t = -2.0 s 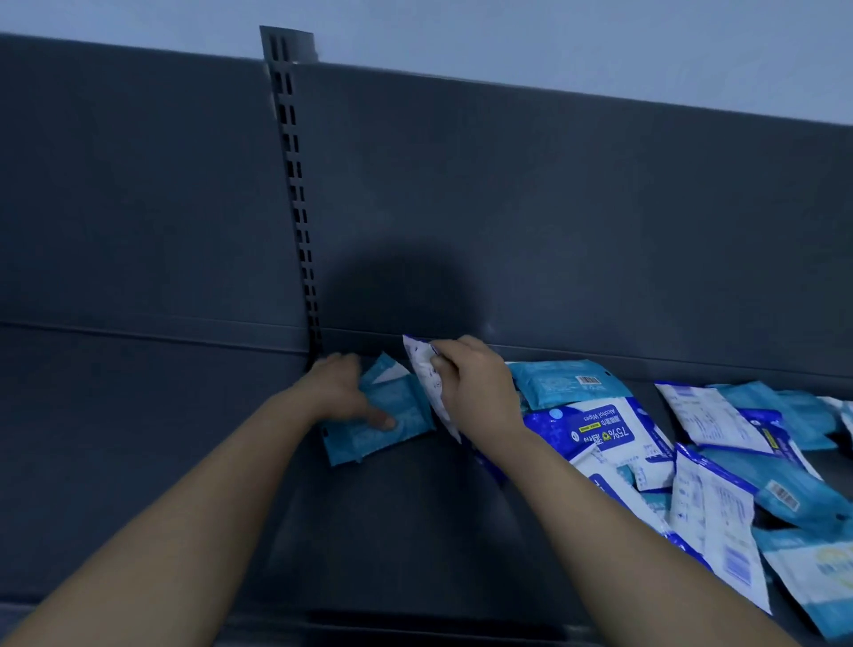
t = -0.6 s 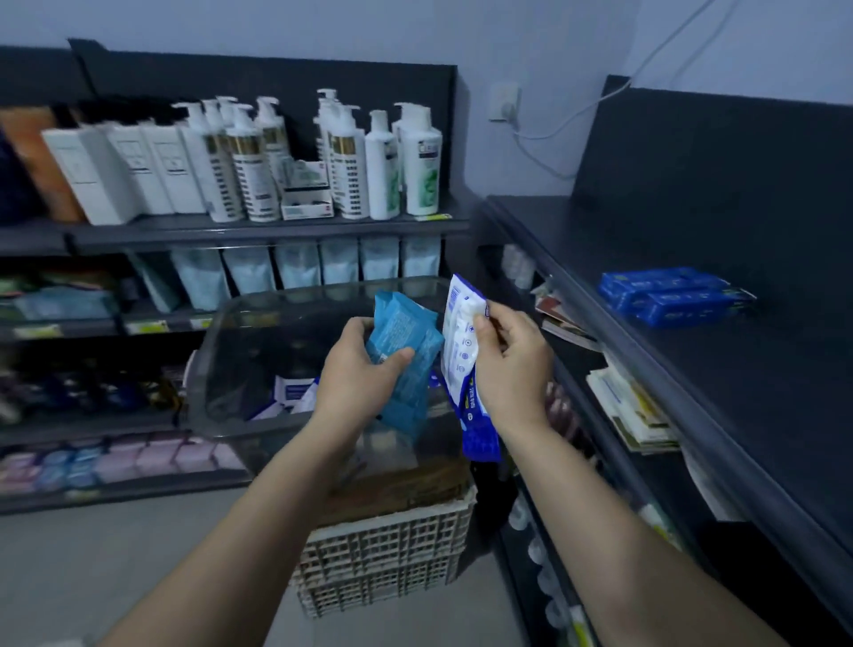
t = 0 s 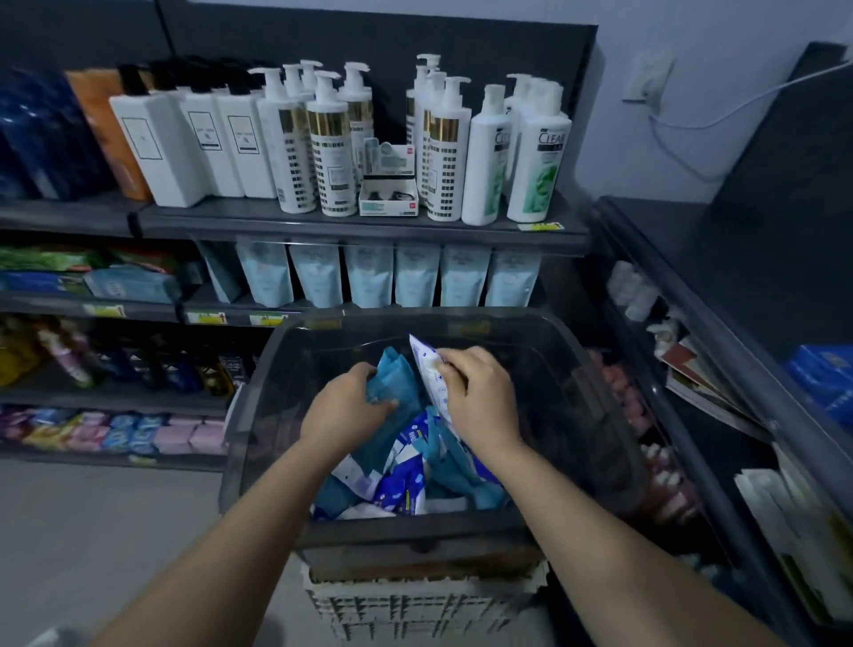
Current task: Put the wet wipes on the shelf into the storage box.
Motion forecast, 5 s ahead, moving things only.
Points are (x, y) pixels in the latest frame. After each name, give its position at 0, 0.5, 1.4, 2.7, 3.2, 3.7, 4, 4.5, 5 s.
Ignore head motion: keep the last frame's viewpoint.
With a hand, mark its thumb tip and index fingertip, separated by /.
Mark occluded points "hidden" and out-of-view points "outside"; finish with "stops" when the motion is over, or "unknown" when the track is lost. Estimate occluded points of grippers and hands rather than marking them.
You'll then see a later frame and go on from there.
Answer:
bunch of teal wet wipe packs: (391, 400) (371, 464) hidden hidden hidden hidden hidden hidden hidden
bunch of blue and white alcohol wipe packs: (433, 387) (426, 443) hidden hidden hidden hidden hidden hidden hidden
left hand: (396, 395)/(375, 367) (376, 463)/(370, 422) (543, 431)/(561, 412) unknown
right hand: (443, 360)/(437, 352) (438, 456)/(444, 424) (643, 507)/(679, 465) unknown

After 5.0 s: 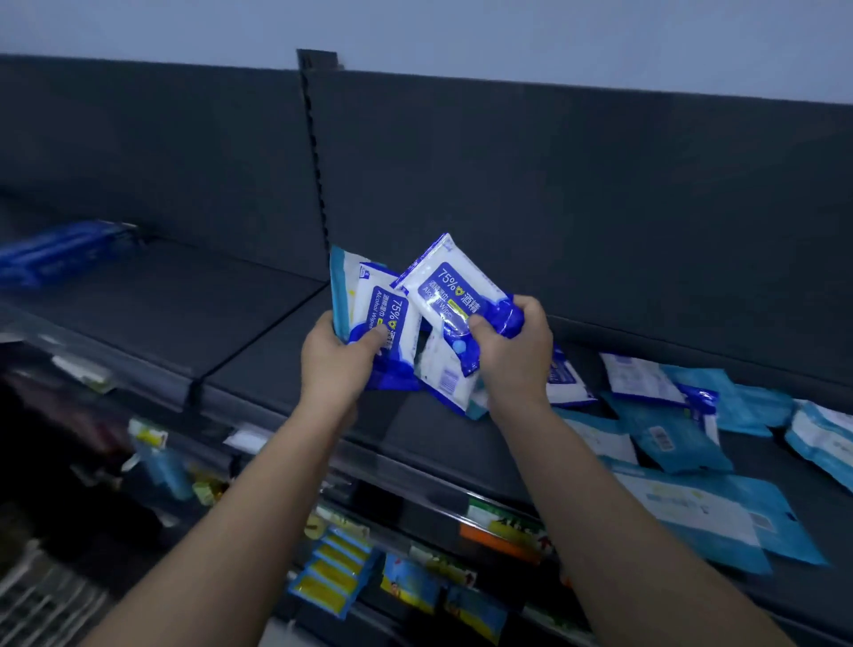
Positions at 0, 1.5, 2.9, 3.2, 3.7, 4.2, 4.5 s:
bunch of teal and blue-white wipe packs: (376, 317) outside hidden hidden hidden hidden hidden
bunch of blue and white alcohol wipe packs: (456, 307) outside outside hidden hidden hidden hidden
left hand: (386, 326)/(371, 317) outside outside outside (53, 364)/(66, 340) (350, 388)/(357, 357) (443, 368)/(441, 340)
right hand: (472, 315)/(492, 306) outside outside outside (158, 381)/(182, 336) (424, 430)/(453, 392) (488, 396)/(519, 379)

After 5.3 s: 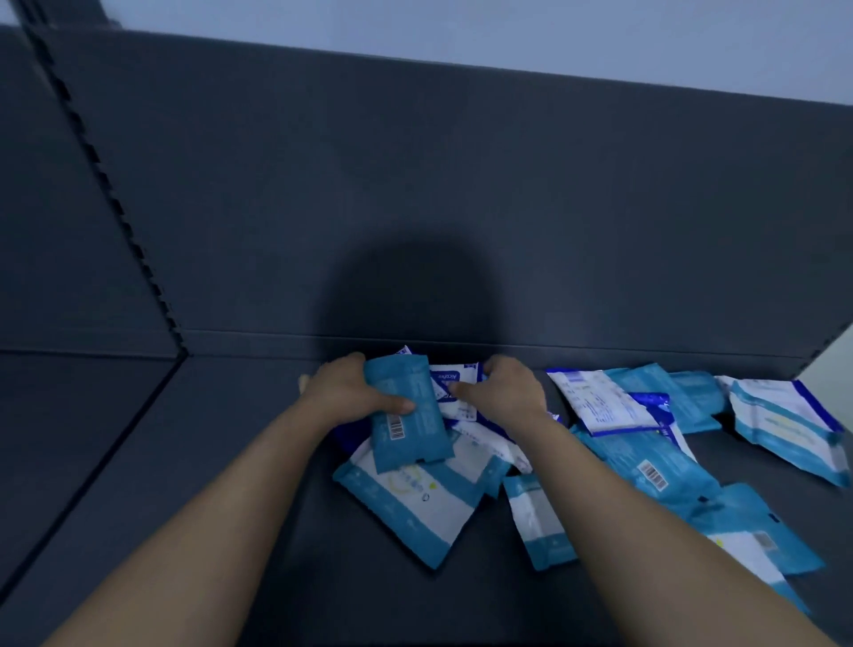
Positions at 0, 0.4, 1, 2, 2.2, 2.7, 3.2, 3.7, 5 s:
teal barcode wipe pack bunched with a blue-white pack: (405, 407) (338, 375) outside hidden hidden hidden hidden hidden hidden
bunch of blue and white alcohol wipe packs: (464, 398) (437, 361) (130, 568) hidden hidden hidden hidden hidden hidden
left hand: (418, 404)/(379, 383) (345, 376)/(313, 357) outside unknown
right hand: (452, 383)/(480, 383) (451, 348)/(467, 349) (155, 524)/(180, 521) unknown

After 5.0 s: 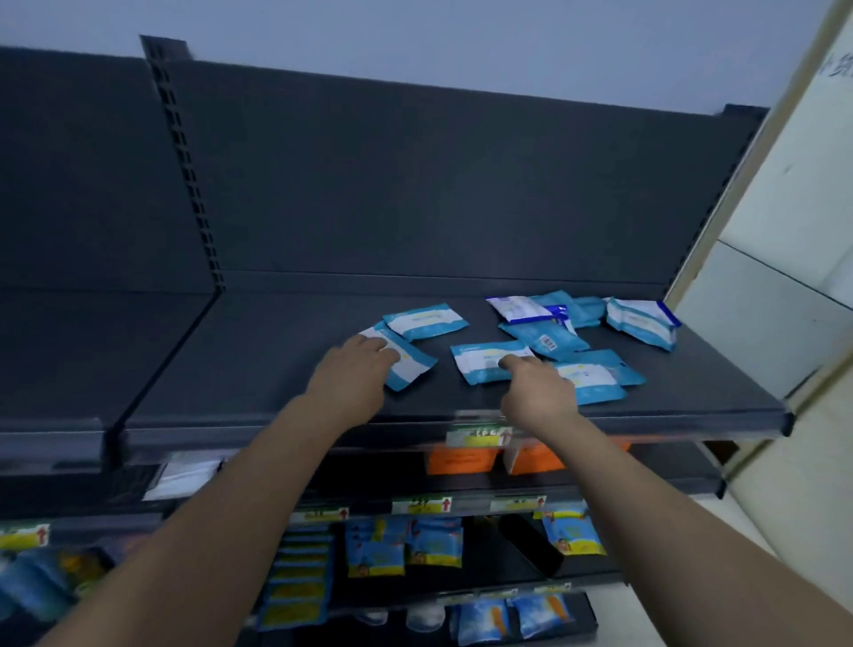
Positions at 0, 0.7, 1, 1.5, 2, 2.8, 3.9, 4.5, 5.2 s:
bunch of teal and white wipe packs: (407, 344) (406, 350) (401, 349) (392, 351) (353, 330) outside outside outside hidden
bunch of teal and white wipe packs: (576, 380) (502, 353) (499, 359) (478, 356) (431, 319) outside outside outside hidden
left hand: (380, 373)/(398, 348) (433, 336)/(430, 319) (425, 355)/(409, 312) (412, 361)/(379, 325) (365, 339)/(341, 337) outside unknown
right hand: (514, 394)/(502, 359) (476, 329)/(474, 321) (463, 357)/(465, 327) (456, 327)/(465, 327) (434, 287)/(444, 300) outside outside outside outside

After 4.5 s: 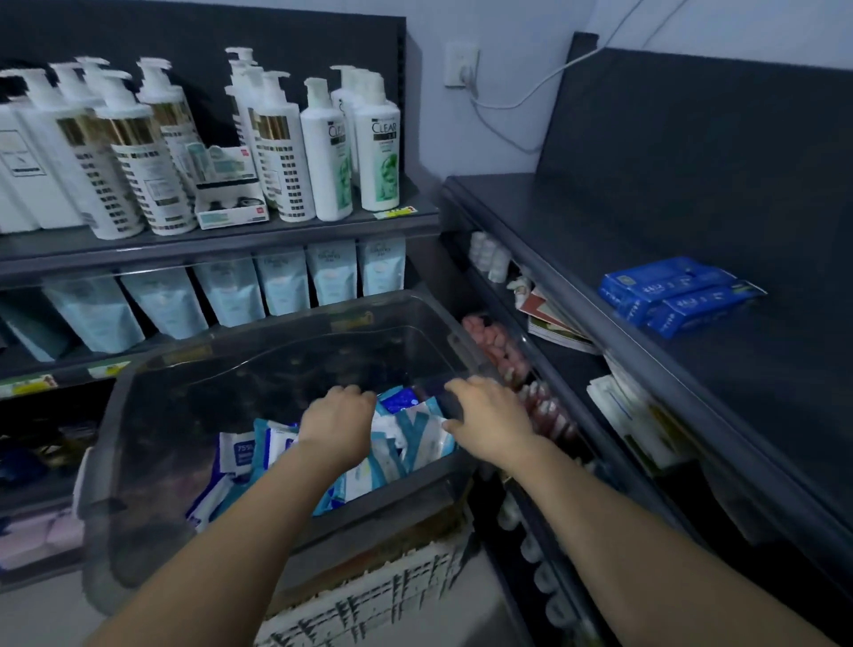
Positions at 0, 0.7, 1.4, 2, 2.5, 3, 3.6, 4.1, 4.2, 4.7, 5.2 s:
blue-white alcohol wipe pack bunched with a teal pack: hidden hidden hidden hidden hidden hidden hidden hidden hidden outside (574, 614)
left hand: (359, 426)/(367, 401) (685, 506)/(708, 473) unknown
right hand: (441, 416)/(447, 380) outside unknown

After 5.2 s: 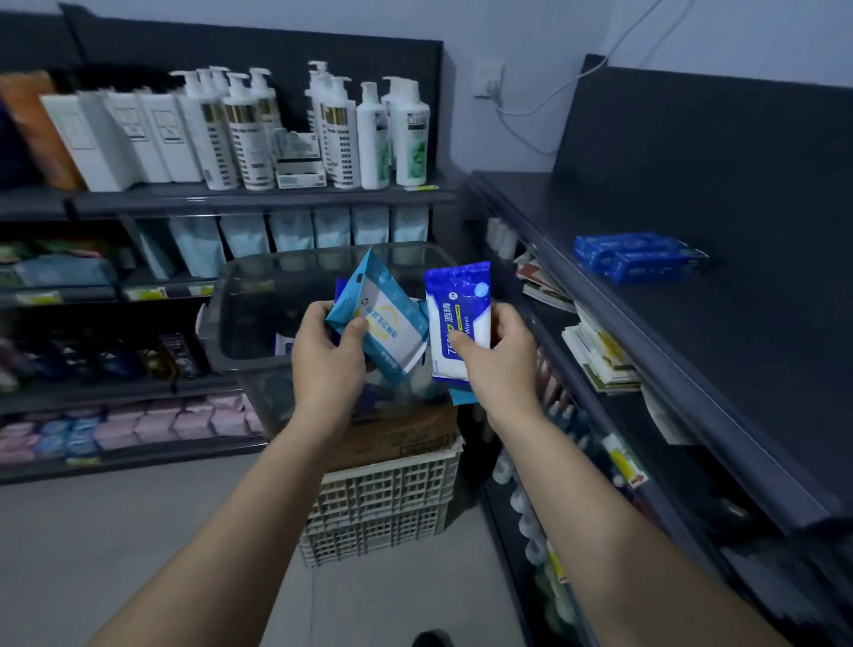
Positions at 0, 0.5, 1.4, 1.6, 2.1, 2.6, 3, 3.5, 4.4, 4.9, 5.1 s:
bunch of teal and white-blue wipe packs: (381, 316) (330, 271) (322, 345) (322, 345) hidden hidden hidden hidden hidden hidden hidden
blue-white alcohol wipe pack bunched with a teal pack: (460, 324) (382, 268) (353, 352) (353, 352) hidden hidden hidden hidden hidden hidden hidden
left hand: (355, 310)/(352, 307) (316, 255)/(312, 265) (325, 325)/(329, 308) (348, 305)/(354, 292) (449, 274)/(459, 262) (674, 373)/(704, 355) outside unknown
right hand: (451, 335)/(467, 317) (384, 279)/(388, 269) (375, 337)/(384, 316) (389, 317)/(398, 294) (513, 303)/(529, 283) outside outside unknown

